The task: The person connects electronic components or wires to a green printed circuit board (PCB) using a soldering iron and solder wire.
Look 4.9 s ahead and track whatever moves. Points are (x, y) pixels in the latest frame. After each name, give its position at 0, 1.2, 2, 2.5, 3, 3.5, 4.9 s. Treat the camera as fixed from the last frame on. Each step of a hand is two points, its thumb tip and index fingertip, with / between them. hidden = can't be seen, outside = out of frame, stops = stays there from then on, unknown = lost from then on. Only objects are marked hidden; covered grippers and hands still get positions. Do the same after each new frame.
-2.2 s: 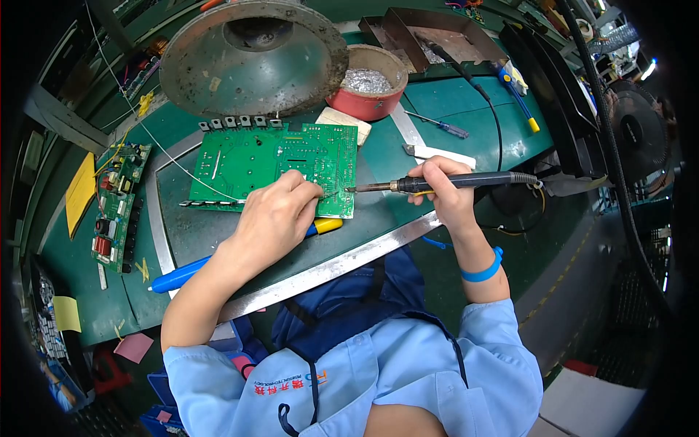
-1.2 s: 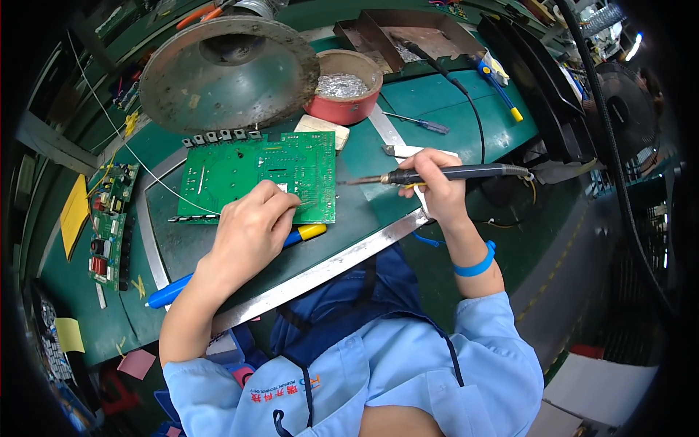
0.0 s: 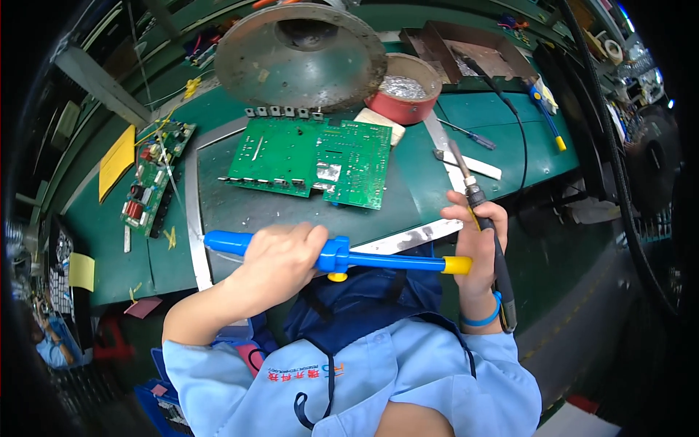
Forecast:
black soldering iron: (486, 224) (490, 226) (472, 169) (468, 165) (466, 154) (468, 159) (509, 158)
large blue desoldering pump: (336, 255) (148, 152) (302, 82) (303, 86) (306, 85) (304, 85) (358, 161)
left hand: (315, 262)/(316, 248) (105, 147)/(178, 118) (229, 80)/(329, 61) (233, 84)/(329, 66) (230, 88)/(328, 69) (233, 89)/(330, 64) (332, 158)/(335, 145)
right hand: (491, 238)/(475, 213) (459, 214)/(463, 194) (443, 155)/(440, 171) (436, 153)/(434, 169) (433, 144)/(430, 162) (429, 149)/(430, 165) (511, 135)/(492, 123)

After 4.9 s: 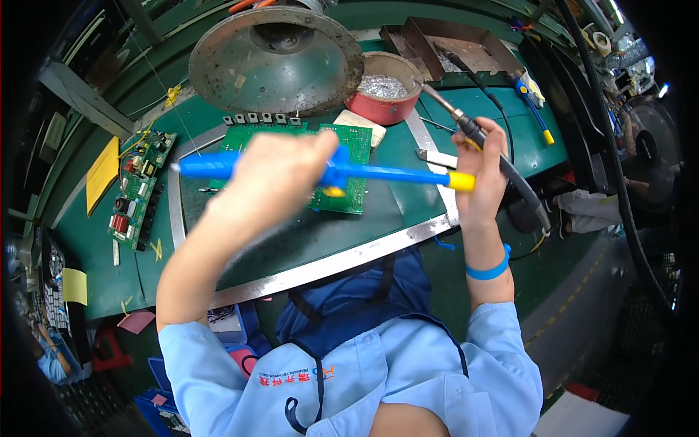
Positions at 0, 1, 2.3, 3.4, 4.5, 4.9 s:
black soldering iron: (494, 156) (483, 180) (460, 175) (472, 179) (520, 151) (465, 170)
large blue desoldering pump: (331, 169) (213, 73) (282, 91) (237, 73) (343, 109) (244, 79)
left hand: (307, 165)/(309, 151) (239, 47)/(244, 52) (208, 98)/(309, 67) (176, 66)/(262, 47) (324, 116)/(314, 98) (186, 72)/(257, 54)
right hand: (495, 132)/(475, 119) (456, 160)/(450, 171) (409, 166)/(417, 180) (428, 161)/(432, 172) (501, 132)/(499, 117) (427, 154)/(428, 170)

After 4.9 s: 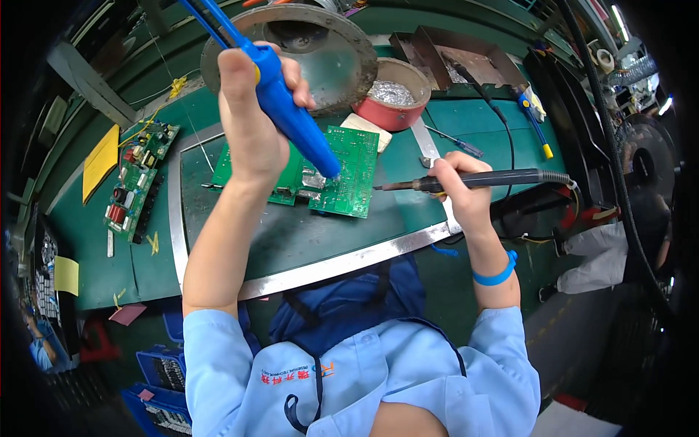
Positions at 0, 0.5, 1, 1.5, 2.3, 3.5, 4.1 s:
black soldering iron: (470, 180) (461, 179) (460, 177) (461, 178) (500, 168) (475, 189) hidden
large blue desoldering pump: (269, 74) (284, 81) (300, 89) (311, 90) (316, 95) (286, 56) (295, 73)
right hand: (435, 163)/(434, 179) (419, 167)/(421, 183) (411, 169)/(418, 183) (409, 174)/(415, 186) (483, 139)/(469, 141) (447, 172)/(444, 185) unknown

